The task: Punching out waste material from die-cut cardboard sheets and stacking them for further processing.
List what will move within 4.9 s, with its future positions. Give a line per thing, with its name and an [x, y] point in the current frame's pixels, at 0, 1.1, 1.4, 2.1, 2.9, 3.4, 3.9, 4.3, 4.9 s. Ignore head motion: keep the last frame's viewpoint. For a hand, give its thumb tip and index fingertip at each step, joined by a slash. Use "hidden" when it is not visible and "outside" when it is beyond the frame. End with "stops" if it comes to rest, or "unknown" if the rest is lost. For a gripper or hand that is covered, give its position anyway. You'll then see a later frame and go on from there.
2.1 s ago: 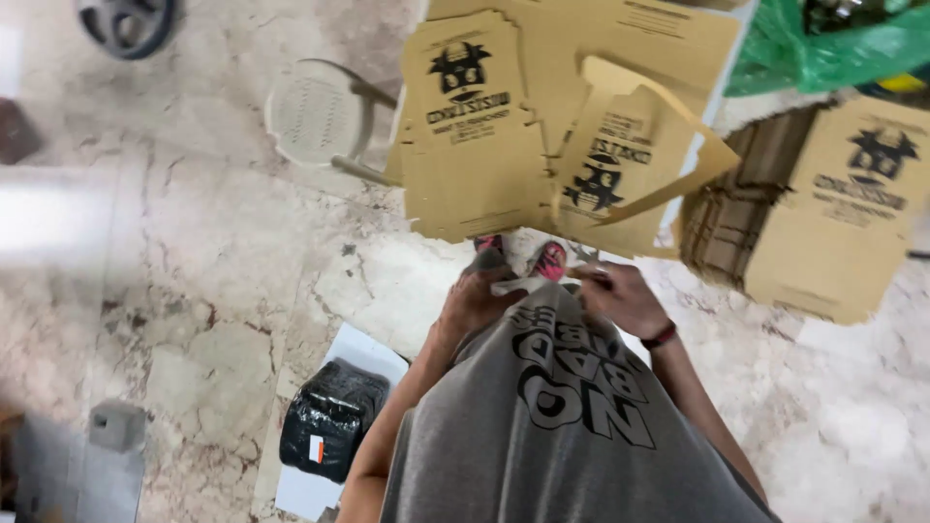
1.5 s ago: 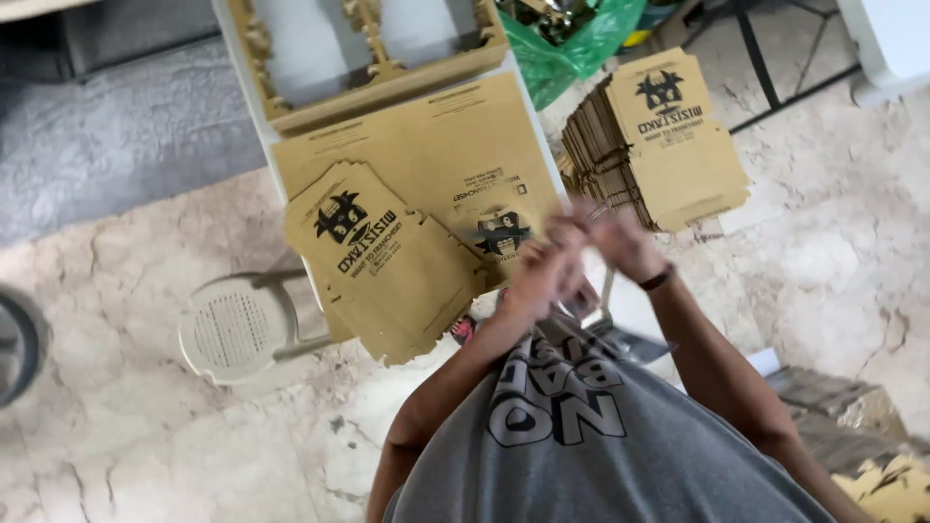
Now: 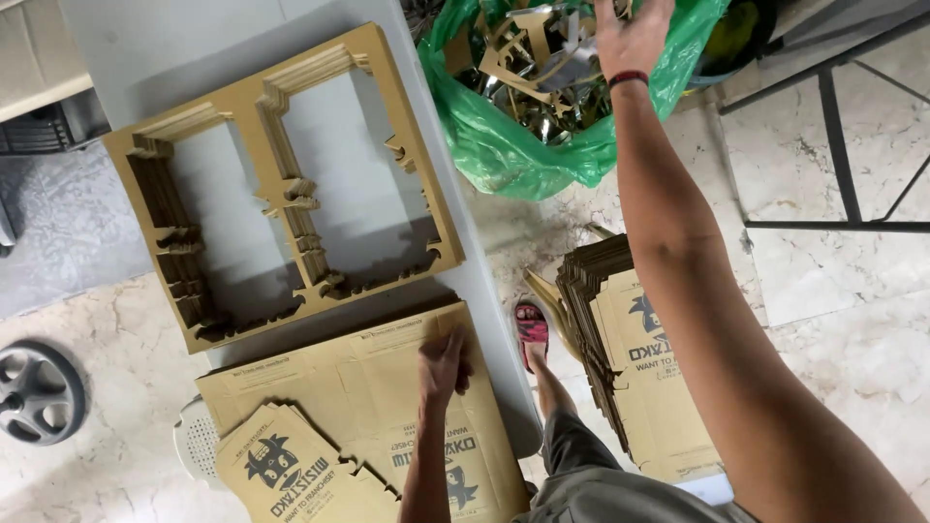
bunch of die-cut cardboard box blanks: [308, 482] [322, 479] [337, 466] outside outside [692, 423] [676, 340] [673, 344] [663, 330]
left hand: [461, 328]/[468, 365] outside outside outside outside [604, 457]/[595, 439] [651, 346]/[600, 305] [610, 266]/[582, 228] [606, 262]/[596, 241]

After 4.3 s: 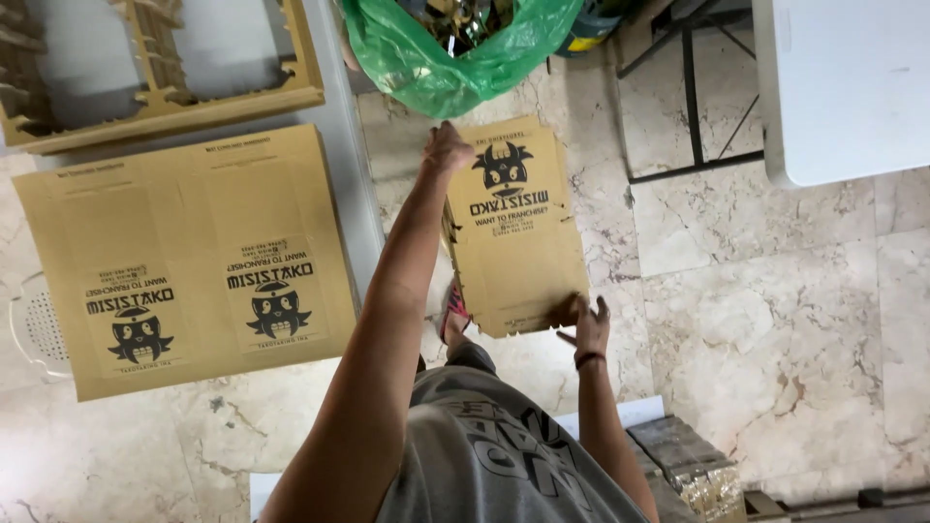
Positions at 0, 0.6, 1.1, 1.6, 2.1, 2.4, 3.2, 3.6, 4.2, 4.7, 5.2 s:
large two-logo printed cardboard sheets: [189, 261] [189, 261] [189, 261] [177, 264] [140, 274] [119, 279] [124, 275] [140, 271] [162, 266] [152, 271] [135, 318]
left hand: [470, 152]/[449, 116] [465, 146]/[459, 128] [477, 149]/[447, 97] [87, 352]/[45, 341] [53, 375]/[65, 363] [34, 382]/[48, 370] [33, 383]/[41, 363] [49, 373]/[55, 358] [42, 375]/[47, 360] [29, 371]/[36, 354] [13, 439]/[12, 406]
right hand: [577, 287]/[601, 289] [564, 275]/[584, 263] [574, 255]/[592, 247] [359, 324]/[372, 320] [303, 322]/[345, 334] [296, 320]/[327, 330] [312, 331]/[336, 324] [309, 332]/[326, 325] [326, 315]/[354, 310] [295, 323]/[307, 318] [298, 370]/[317, 367]

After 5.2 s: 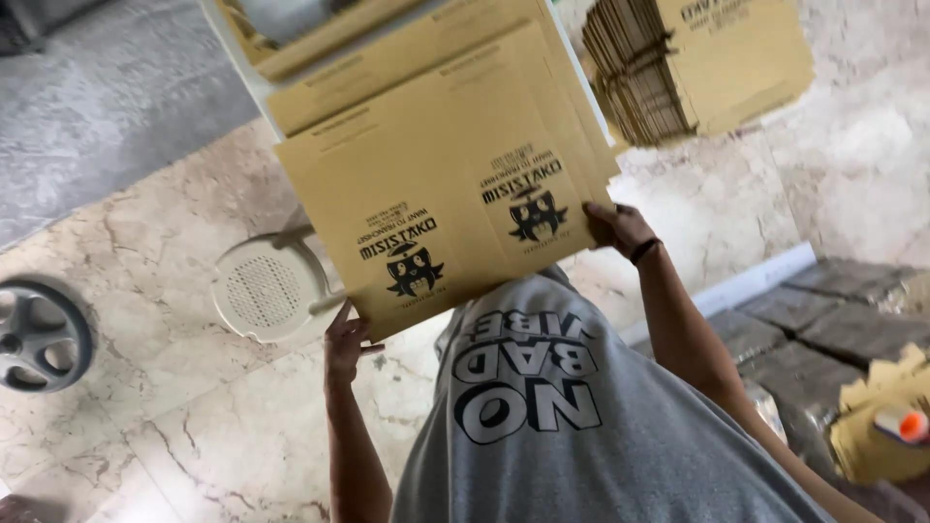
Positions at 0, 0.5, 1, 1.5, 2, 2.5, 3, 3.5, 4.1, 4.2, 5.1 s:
large two-logo printed cardboard sheets: [443, 174] [451, 173] [459, 170] [461, 168] [459, 162] [449, 162] [452, 167] [453, 158] [453, 158] [449, 150] [439, 179]
left hand: [368, 315]/[346, 296] [568, 230]/[562, 167] [565, 233]/[574, 169] [550, 224]/[570, 167] [573, 196]/[561, 152] [554, 181]/[555, 109] [561, 127]/[519, 70] [565, 138]/[524, 79] [562, 141]/[528, 80] [564, 136]/[527, 77] [523, 152]/[512, 124]
right hand: [585, 202]/[588, 206] [579, 237]/[589, 243] [577, 242]/[586, 247] [585, 230]/[582, 238] [622, 181]/[618, 201] [578, 160]/[592, 182] [577, 143]/[577, 158] [583, 131]/[578, 154] [592, 92]/[591, 119] [588, 77]/[586, 108] [617, 148]/[621, 145]

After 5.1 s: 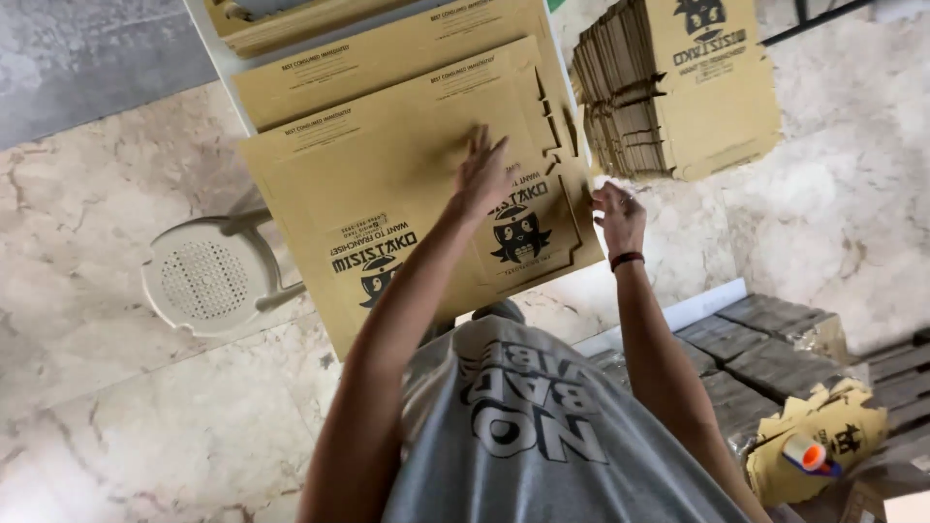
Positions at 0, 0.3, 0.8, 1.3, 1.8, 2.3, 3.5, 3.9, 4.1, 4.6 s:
large two-logo printed cardboard sheets: [421, 189] [402, 186] [419, 196] [441, 209] [434, 206] [428, 211] [431, 199] [417, 212] [414, 200] [429, 177]
left hand: [513, 175]/[504, 144] [361, 290]/[342, 263] [414, 290]/[396, 252] [455, 296]/[443, 228] [451, 296]/[436, 226] [436, 282]/[434, 228] [379, 285]/[401, 229] [318, 291]/[284, 285] [316, 295]/[319, 302] [359, 288]/[355, 286]
right hand: [606, 186]/[609, 183] [585, 281]/[594, 293] [469, 296]/[470, 304] [456, 315]/[461, 309] [448, 310]/[456, 311] [439, 315]/[445, 314] [371, 331]/[370, 348] [354, 338]/[361, 360] [363, 373]/[383, 374] [350, 288]/[393, 286]

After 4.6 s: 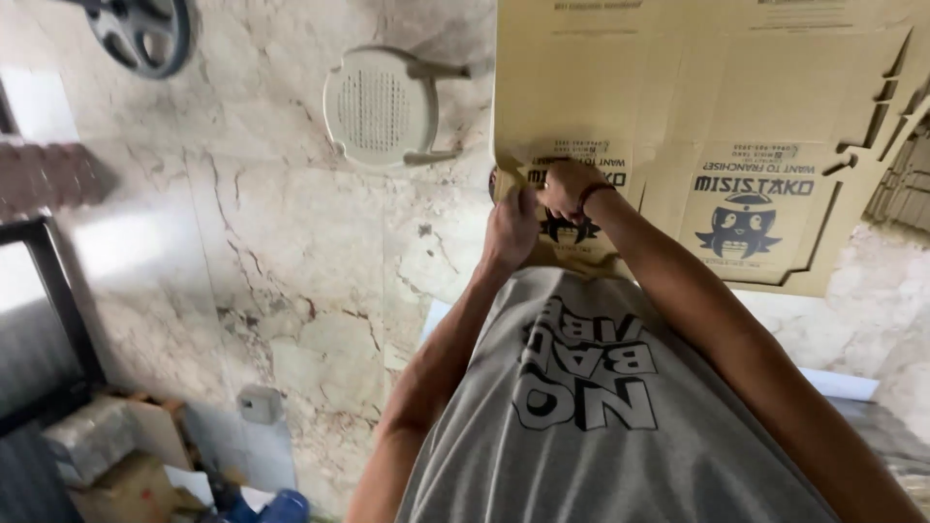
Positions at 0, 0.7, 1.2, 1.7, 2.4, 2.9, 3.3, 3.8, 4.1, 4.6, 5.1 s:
large two-logo printed cardboard sheets: [671, 128] [686, 146] [651, 135] [641, 139] [649, 142] [671, 146] [671, 152] [682, 135] [677, 142] [682, 136] [689, 144]
left hand: [535, 208]/[528, 202] [502, 165]/[517, 189] [515, 143]/[520, 164] [506, 135]/[525, 158] [483, 169]/[513, 185] [506, 218]/[517, 211] [498, 209]/[486, 187] [612, 190]/[652, 125] [641, 150]/[655, 91] [654, 138]/[644, 54] [650, 143]/[643, 59]
right hand: [519, 201]/[561, 220] [515, 152]/[551, 188] [511, 151]/[540, 183] [525, 173]/[550, 159] [778, 188]/[639, 129] [656, 217]/[683, 240] [653, 215]/[672, 244] [638, 216]/[660, 218] [676, 200]/[655, 208] [674, 182]/[651, 199] [662, 189]/[653, 207]

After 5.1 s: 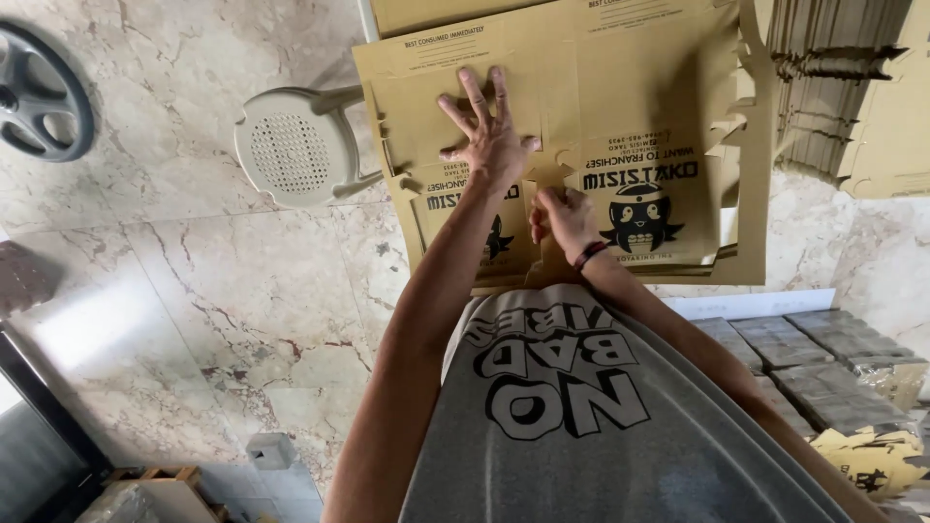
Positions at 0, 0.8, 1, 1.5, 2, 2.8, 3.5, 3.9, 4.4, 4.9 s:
left hand: [528, 143]/[493, 69] [510, 146]/[493, 66] [513, 150]/[496, 68] [487, 161]/[500, 85] [501, 168]/[515, 92] [526, 169]/[514, 188] [571, 165]/[588, 183] [552, 167]/[577, 182] [579, 151]/[590, 171] [545, 147]/[568, 163]
right hand: [538, 194]/[534, 213] [536, 184]/[534, 211] [546, 179]/[532, 202] [558, 164]/[551, 188] [574, 160]/[564, 186] [538, 187]/[544, 206] [559, 150]/[593, 177] [564, 147]/[600, 179] [566, 158]/[606, 174] [561, 143]/[599, 174]

